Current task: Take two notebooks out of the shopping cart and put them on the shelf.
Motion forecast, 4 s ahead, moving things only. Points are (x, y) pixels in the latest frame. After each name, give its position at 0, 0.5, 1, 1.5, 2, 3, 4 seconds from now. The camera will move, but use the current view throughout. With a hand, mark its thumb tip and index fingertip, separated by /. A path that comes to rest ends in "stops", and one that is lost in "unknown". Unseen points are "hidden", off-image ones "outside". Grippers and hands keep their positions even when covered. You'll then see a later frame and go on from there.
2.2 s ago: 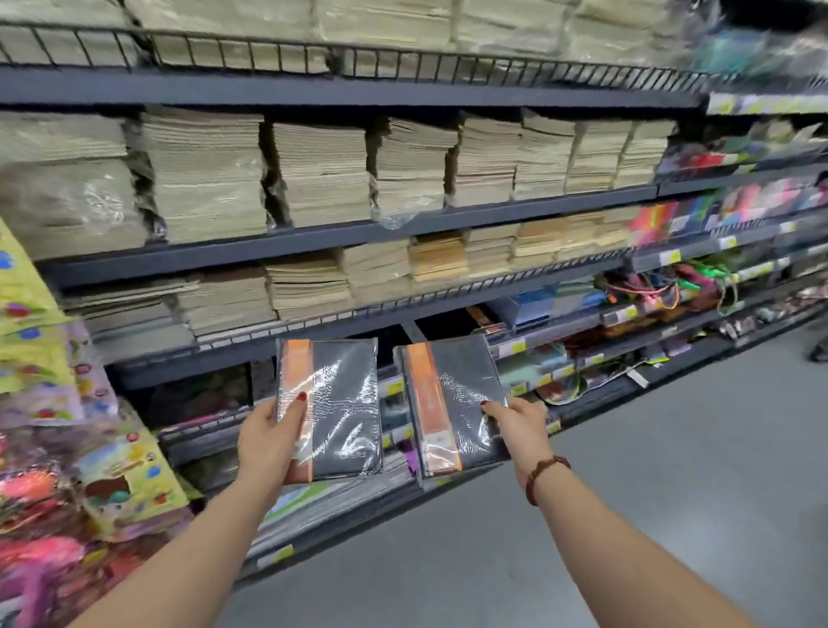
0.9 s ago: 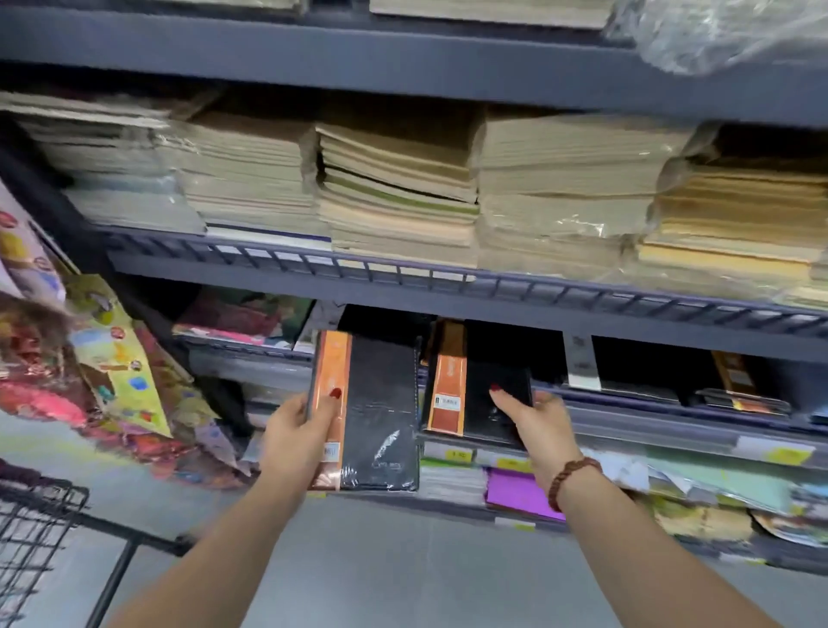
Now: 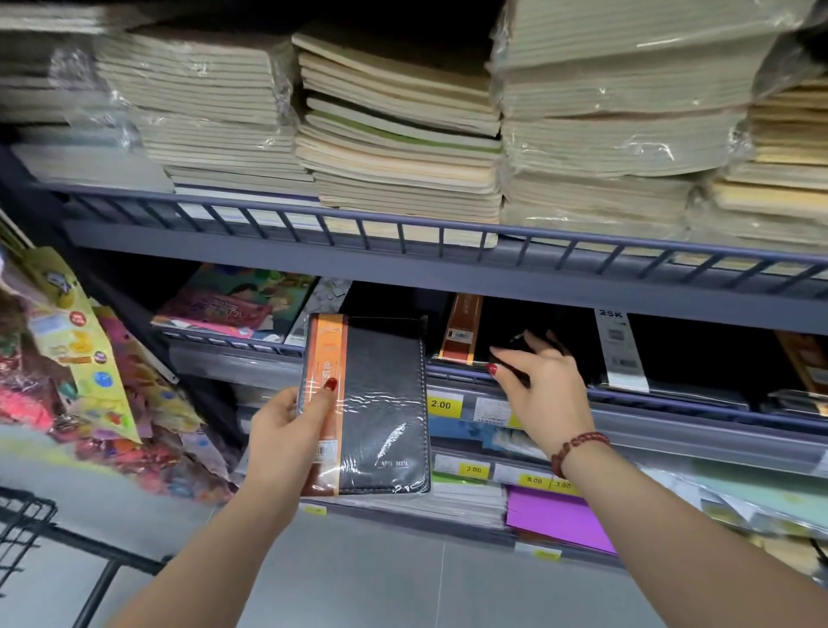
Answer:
black notebook with orange band: (366, 404) (389, 391) (471, 369) (493, 332) (494, 339) hidden hidden
left hand: (330, 385)/(332, 405) (355, 371)/(361, 387) (445, 373)/(428, 347) (497, 350)/(449, 312) (480, 356)/(465, 315) unknown
right hand: (496, 369)/(489, 346) (499, 382)/(493, 350) (501, 416)/(501, 382) (507, 351)/(546, 312) (508, 360)/(543, 321) unknown

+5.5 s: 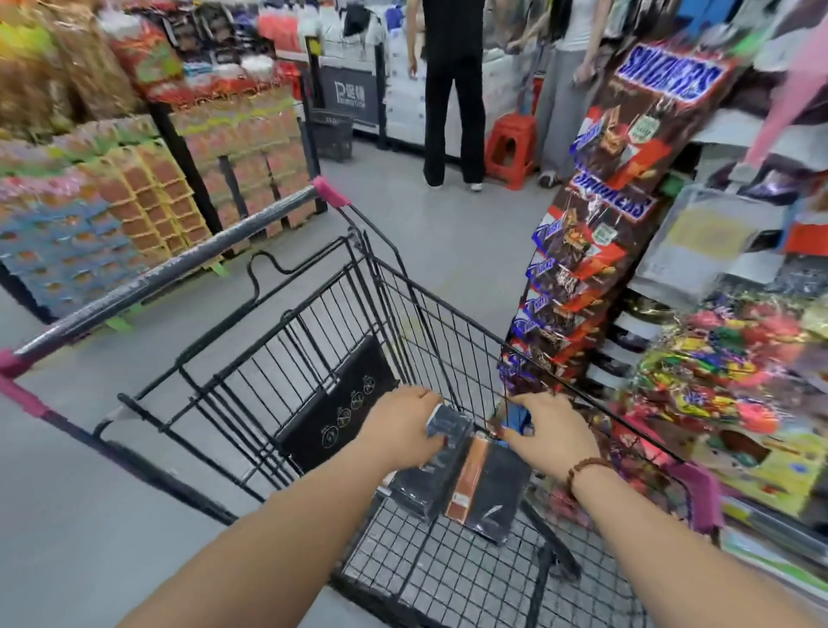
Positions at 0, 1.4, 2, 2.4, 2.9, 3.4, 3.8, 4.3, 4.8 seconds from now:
black notebook with orange band: (489, 487) (500, 493) (467, 460) (433, 449) (431, 451) (441, 451) (535, 478) outside outside
black notebook with orange band: hidden hidden (513, 460) (491, 489) (496, 489) (550, 504) (693, 589) outside outside
left hand: (442, 430)/(442, 395) (440, 467)/(440, 447) (455, 444)/(449, 445) (421, 432)/(418, 439) (421, 435)/(414, 443) (432, 427)/(424, 438) (530, 443)/(515, 447) outside outside
right hand: (502, 425)/(511, 394) (503, 499)/(520, 501) (480, 467)/(489, 461) (490, 493)/(519, 507) (498, 502)/(521, 502) (564, 521)/(581, 517) (724, 627)/outside outside unknown

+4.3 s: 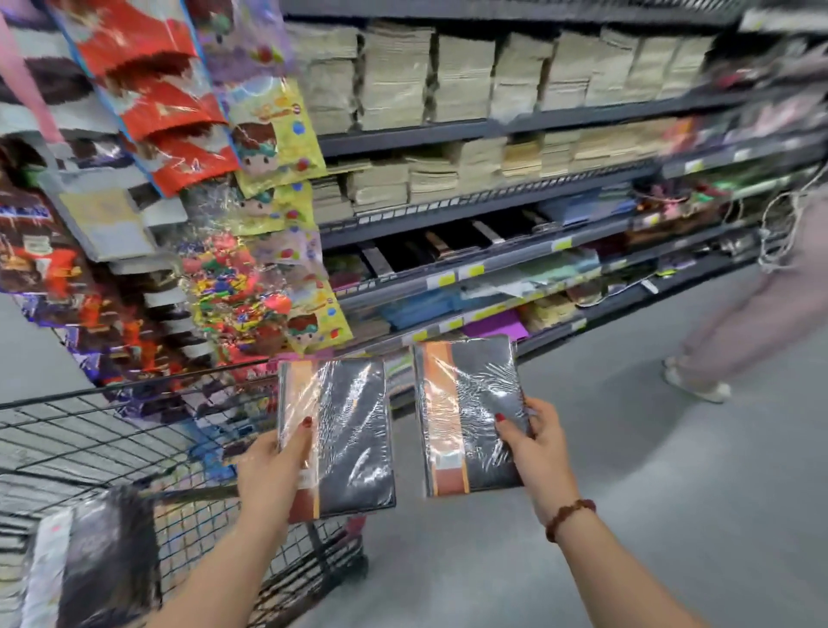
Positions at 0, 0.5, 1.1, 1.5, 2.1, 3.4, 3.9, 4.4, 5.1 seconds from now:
black notebook with orange band: (336, 438) (431, 363) (447, 275) (455, 260) (440, 274) (427, 266) (441, 258) (457, 237) (455, 242)
black notebook with orange band: (471, 414) (538, 353) (523, 268) (509, 246) (473, 248) (457, 240) (469, 231) hidden hidden
left hand: (308, 416)/(309, 439) (413, 347)/(411, 365) (432, 265)/(431, 277) (440, 254)/(441, 266) (425, 273)/(429, 281) (412, 264)/(419, 271) (428, 252)/(426, 259) (456, 247)/(437, 239) (448, 248)/(437, 245)
right hand: (495, 421)/(509, 401) (558, 359)/(571, 341) (536, 266)/(544, 258) (521, 243)/(522, 239) (476, 241)/(478, 238) (457, 247)/(455, 237) (466, 258)/(462, 245) (472, 235)/(471, 227) (466, 241)/(463, 230)

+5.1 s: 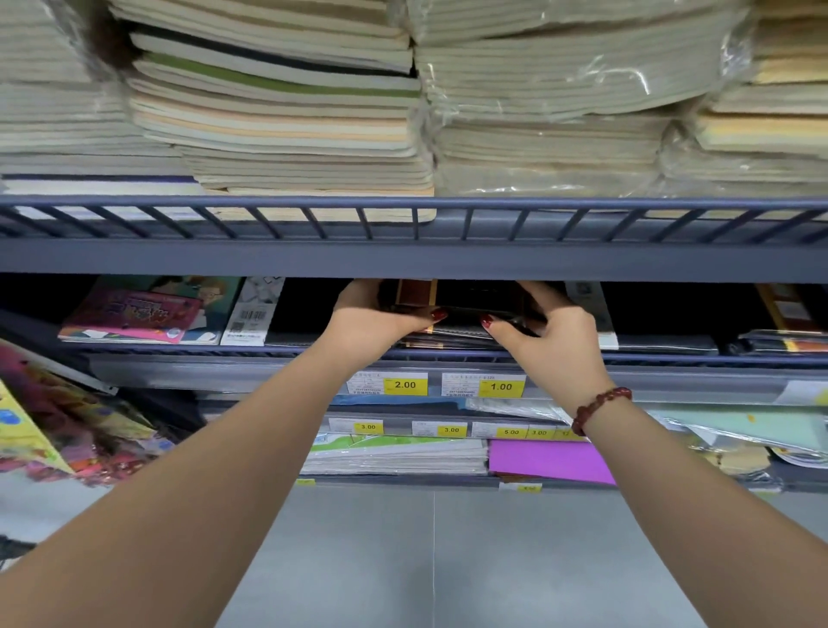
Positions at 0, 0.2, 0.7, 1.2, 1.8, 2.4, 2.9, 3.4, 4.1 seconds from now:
black notebook with orange band: (455, 304) (454, 307) (407, 313) stops
left hand: (429, 317)/(411, 294) (412, 328)/(395, 293) outside unknown
right hand: (487, 318)/(502, 276) (483, 326)/(499, 280) (173, 452)/(200, 326) unknown

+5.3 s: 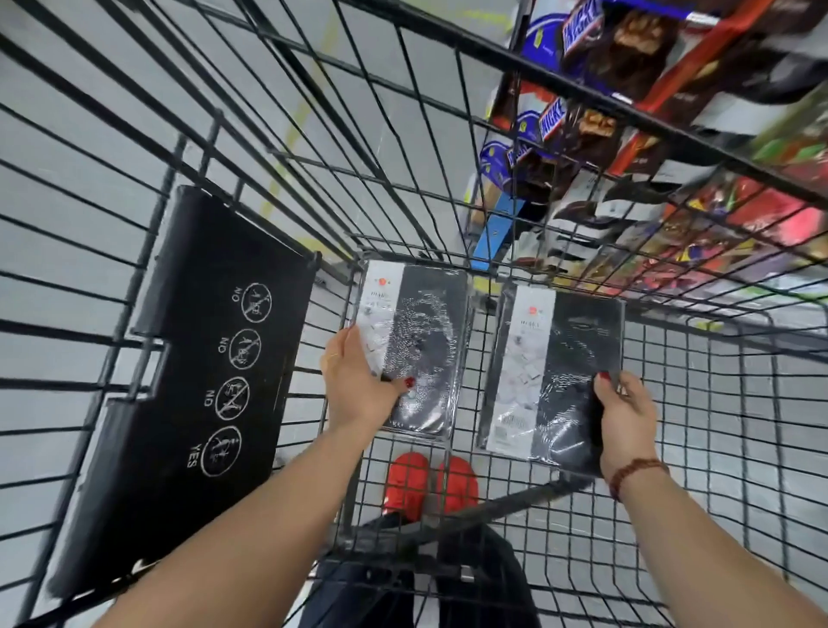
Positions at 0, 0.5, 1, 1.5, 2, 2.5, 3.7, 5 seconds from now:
black diary with white band: (552, 378) (540, 380) (552, 388) (646, 457) outside hidden outside outside
black diary with white band: (409, 347) (421, 349) (440, 363) (460, 425) hidden hidden hidden outside
left hand: (408, 375)/(356, 324) (433, 381)/(357, 344) (434, 381)/(397, 363) (405, 380)/(396, 371) (690, 524)/(641, 434) unknown
right hand: (596, 375)/(601, 369) (570, 380)/(570, 382) (590, 388)/(580, 388) (725, 460)/(702, 454) outside unknown

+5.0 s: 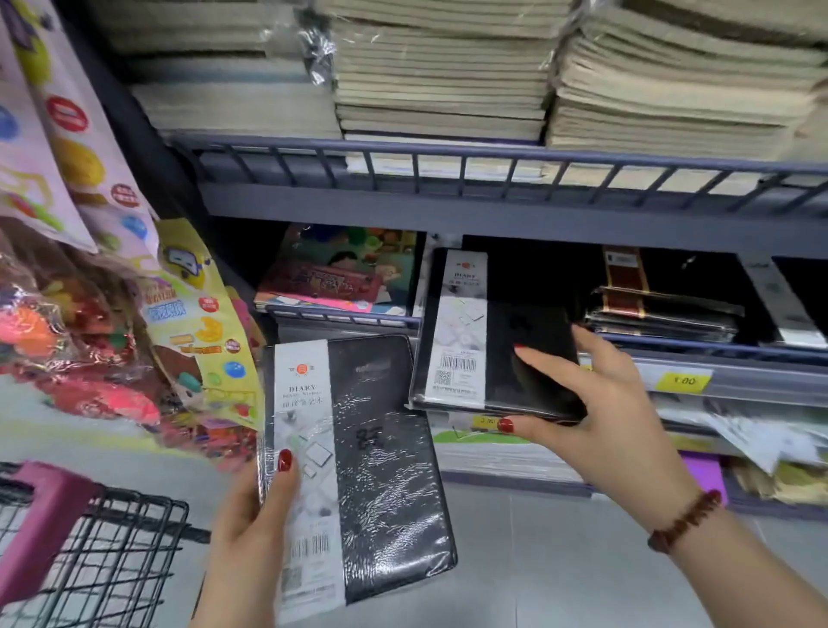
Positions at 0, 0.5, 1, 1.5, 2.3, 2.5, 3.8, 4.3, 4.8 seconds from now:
black diary with white band: (498, 337) (494, 279) (493, 278) (493, 278) hidden hidden hidden hidden hidden
black diary with white band: (358, 473) (348, 478) (356, 483) (403, 437) (480, 281) (483, 273) (488, 284) (488, 284) hidden
left hand: (300, 456)/(302, 443) (289, 460)/(293, 449) (292, 469)/(295, 450) (340, 420)/(354, 401) (450, 319)/(432, 289) (457, 294)/(429, 242) outside unknown
right hand: (503, 429)/(514, 345) (494, 323)/(479, 290) (486, 329)/(476, 296) (454, 467)/(450, 406) (497, 319)/(512, 272) (503, 291)/(517, 255) (233, 461)/(223, 276) unknown

